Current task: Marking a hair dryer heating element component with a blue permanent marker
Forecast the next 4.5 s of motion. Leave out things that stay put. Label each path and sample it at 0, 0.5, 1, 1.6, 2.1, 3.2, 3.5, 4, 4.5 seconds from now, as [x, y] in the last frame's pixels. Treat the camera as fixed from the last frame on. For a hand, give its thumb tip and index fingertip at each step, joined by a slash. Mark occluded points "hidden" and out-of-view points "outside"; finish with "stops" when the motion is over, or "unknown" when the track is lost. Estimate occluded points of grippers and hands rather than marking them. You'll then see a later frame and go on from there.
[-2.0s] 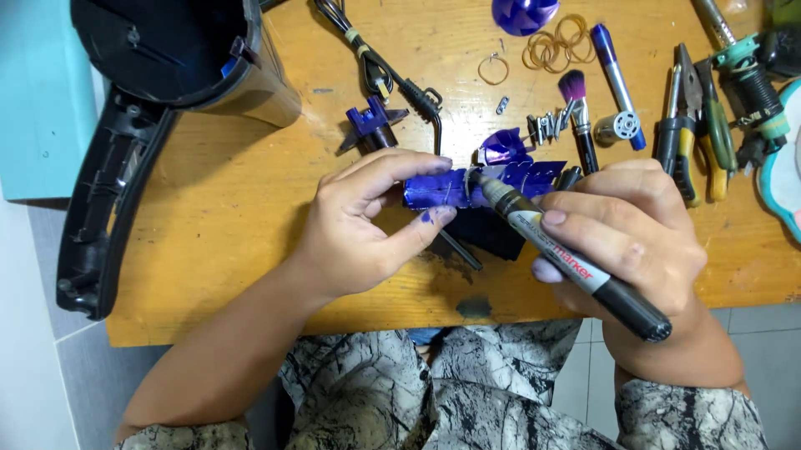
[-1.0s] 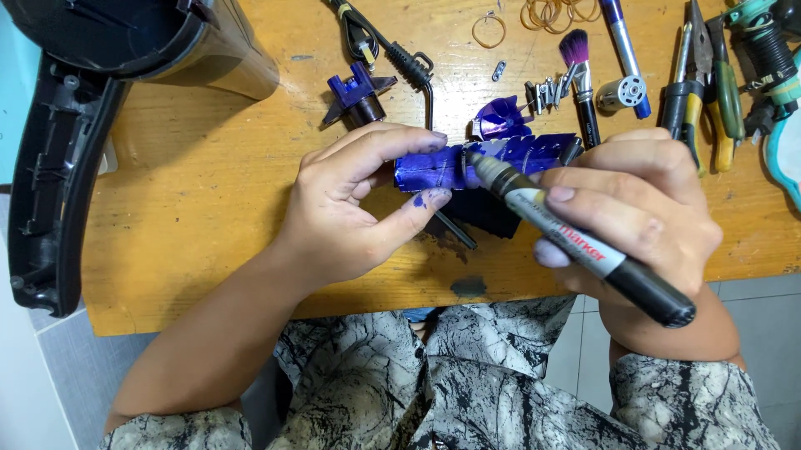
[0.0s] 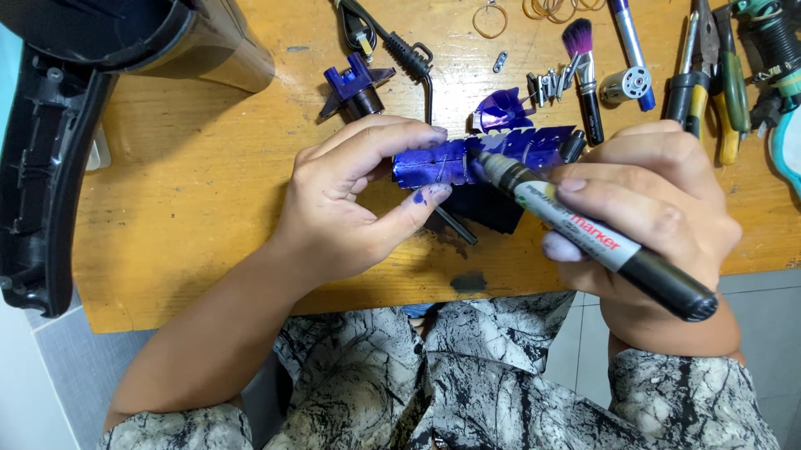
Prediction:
black and grey permanent marker: [588, 234] [582, 235] [592, 232] [598, 228] [622, 224] [623, 225] [625, 222] [626, 223] [632, 224]
small black marker cap: [695, 302] [681, 305] [692, 307] [703, 300] [737, 298] [731, 301] [744, 287] [745, 294] [741, 309]
right hand: [549, 234]/[565, 188] [542, 250]/[551, 195] [545, 231]/[566, 193] [556, 241]/[566, 188] [566, 220]/[599, 175] [566, 224]/[604, 179] [574, 231]/[602, 172] [573, 231]/[603, 180] [592, 221]/[625, 183]

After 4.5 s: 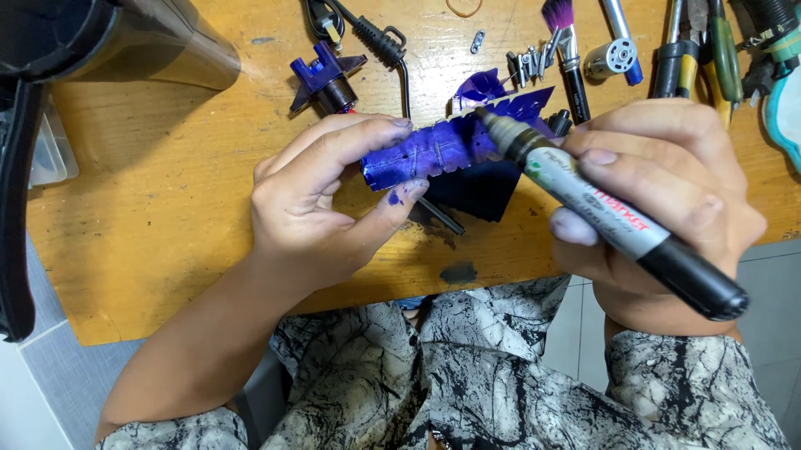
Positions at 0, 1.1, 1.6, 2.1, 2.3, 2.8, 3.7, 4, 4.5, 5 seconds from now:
notched mica heating element: [456, 143] [451, 145] [456, 142] [463, 138] [462, 135] [468, 130] [443, 125] [443, 141] [442, 129] [423, 128]
black and grey permanent marker: [609, 214] [615, 206] [658, 180] [562, 146] [549, 145] [577, 136] [668, 95] [564, 66] [578, 77] [573, 65]
small black marker cap: [723, 300] [739, 277] [747, 308] [553, 262] [546, 261] [556, 256] [638, 175] [588, 162] [560, 202] [544, 187]
left hand: [418, 175]/[398, 130] [421, 175]/[405, 136] [421, 177]/[404, 134] [448, 193]/[409, 175] [442, 192]/[413, 179] [446, 189]/[412, 174] [402, 166]/[347, 83] [409, 188]/[370, 91] [417, 204]/[334, 37] [399, 171]/[378, 83]
right hand: [569, 212]/[601, 171] [564, 208]/[593, 151] [634, 193]/[679, 167] [468, 178]/[534, 177] [464, 180]/[521, 177] [478, 173]/[554, 172] [580, 112]/[670, 63] [493, 187]/[539, 81] [486, 161]/[538, 135] [470, 159]/[522, 132]

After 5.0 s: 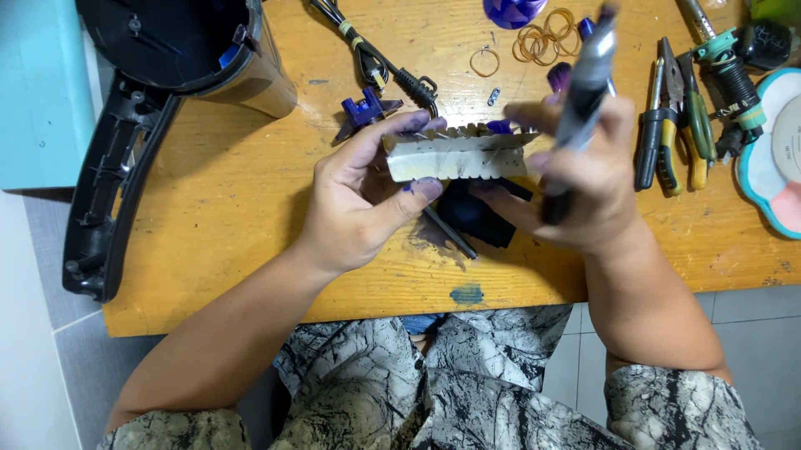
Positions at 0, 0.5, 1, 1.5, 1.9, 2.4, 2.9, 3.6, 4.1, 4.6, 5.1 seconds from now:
notched mica heating element: [456, 155] [441, 132] [453, 143] [451, 147] [495, 185] [452, 158] [406, 103] [418, 114] [426, 118] [436, 121] [443, 123]
black and grey permanent marker: [578, 115] [721, 168] [630, 211] [678, 185] [711, 164] [676, 133] [613, 91] [607, 115] [631, 103] [527, 191] [502, 202]
large black marker cap: [560, 169] [560, 169] [560, 169] [560, 169] [560, 169] [560, 169] [560, 169] [544, 150] [533, 136] [434, 196] [424, 215]
small black marker cap: [553, 210] [629, 225] [744, 248] hidden hidden hidden [573, 123] [558, 174] [549, 174] [448, 242] [457, 278]
left hand: [434, 188]/[423, 118] [423, 173]/[408, 104] [438, 187]/[415, 119] [445, 192]/[412, 122] [468, 215]/[494, 214] [439, 191]/[419, 124] [388, 132]/[370, 92] [407, 148]/[377, 92] [417, 149]/[385, 91] [424, 154]/[397, 95] [416, 150]/[409, 100]
right hand: [490, 185]/[537, 163] [703, 189]/[735, 130] [600, 219]/[621, 177] [666, 191]/[681, 159] [734, 193]/[722, 144] [651, 101]/[665, 69] [603, 110]/[586, 76] [566, 193]/[574, 142] [515, 157]/[564, 121] [432, 214]/[466, 210] [435, 246]/[460, 230]

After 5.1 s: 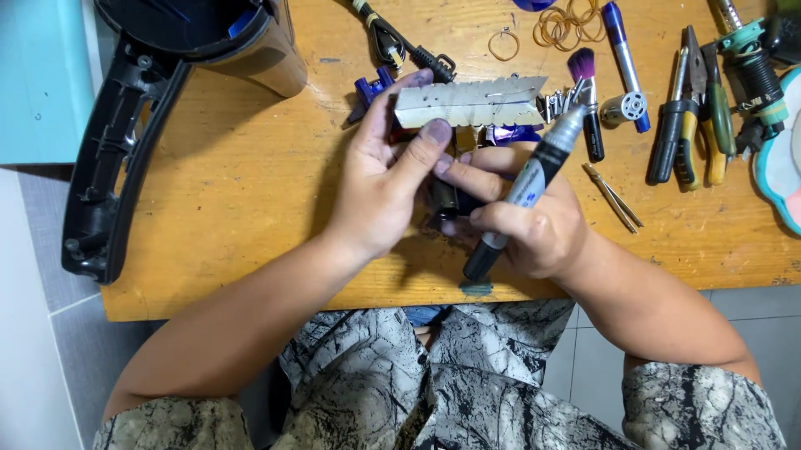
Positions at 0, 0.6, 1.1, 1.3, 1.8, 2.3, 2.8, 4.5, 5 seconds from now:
notched mica heating element: [468, 104] [431, 83] [442, 91] [442, 93] [432, 74] [432, 92] [430, 96] [441, 82] [445, 84]
black and grey permanent marker: [527, 189] [534, 282] [492, 252] [487, 255] [555, 199] [647, 160] [586, 136] hidden hidden
large black marker cap: [443, 200] [418, 179] [432, 192] [429, 194] [528, 193] [606, 213] hidden hidden hidden
small black marker cap: [477, 266] [613, 350] [548, 310] [540, 313] [580, 203] [687, 116] [585, 130] [511, 180] [511, 180]
left hand: [439, 131]/[431, 78] [419, 110]/[400, 69] [436, 124]/[407, 70] [439, 128]/[409, 71] [414, 100]/[390, 51] [395, 92]/[391, 97] [388, 89]/[390, 97] [414, 104]/[403, 63] [417, 103]/[406, 64]
right hand: [454, 233]/[482, 217] [544, 348]/[519, 260] [466, 290]/[458, 216] [458, 289]/[454, 226] [522, 200]/[524, 181] [675, 165]/[634, 132] [578, 138]/[577, 132] unknown

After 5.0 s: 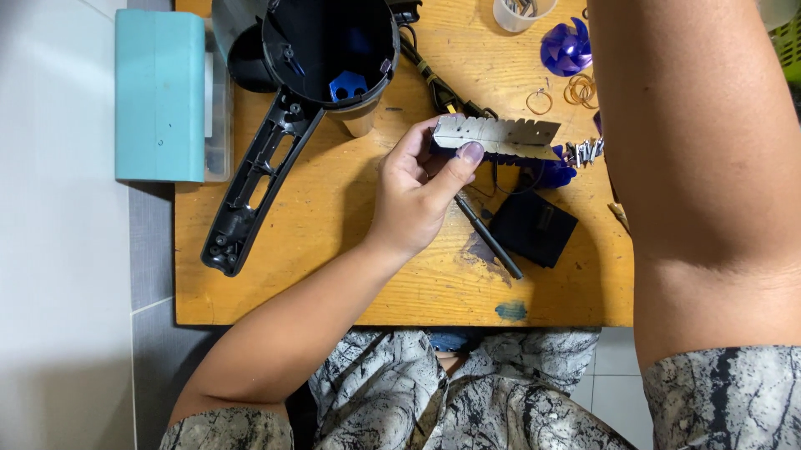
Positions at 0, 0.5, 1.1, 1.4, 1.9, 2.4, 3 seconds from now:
notched mica heating element: [497, 139] [479, 145] [485, 152] [501, 157] [493, 167] [505, 173] [503, 177]
black and grey permanent marker: hidden [674, 102] [707, 136] [705, 184] [700, 215] [703, 225] [704, 230]
large black marker cap: hidden hidden hidden [778, 190] [785, 232] [787, 245] [783, 243]
left hand: [475, 153]/[464, 122] [441, 131]/[438, 135] [452, 144]/[449, 142] [474, 173]/[463, 139] [464, 176]/[459, 135] [480, 194]/[472, 141] [479, 199]/[469, 146]

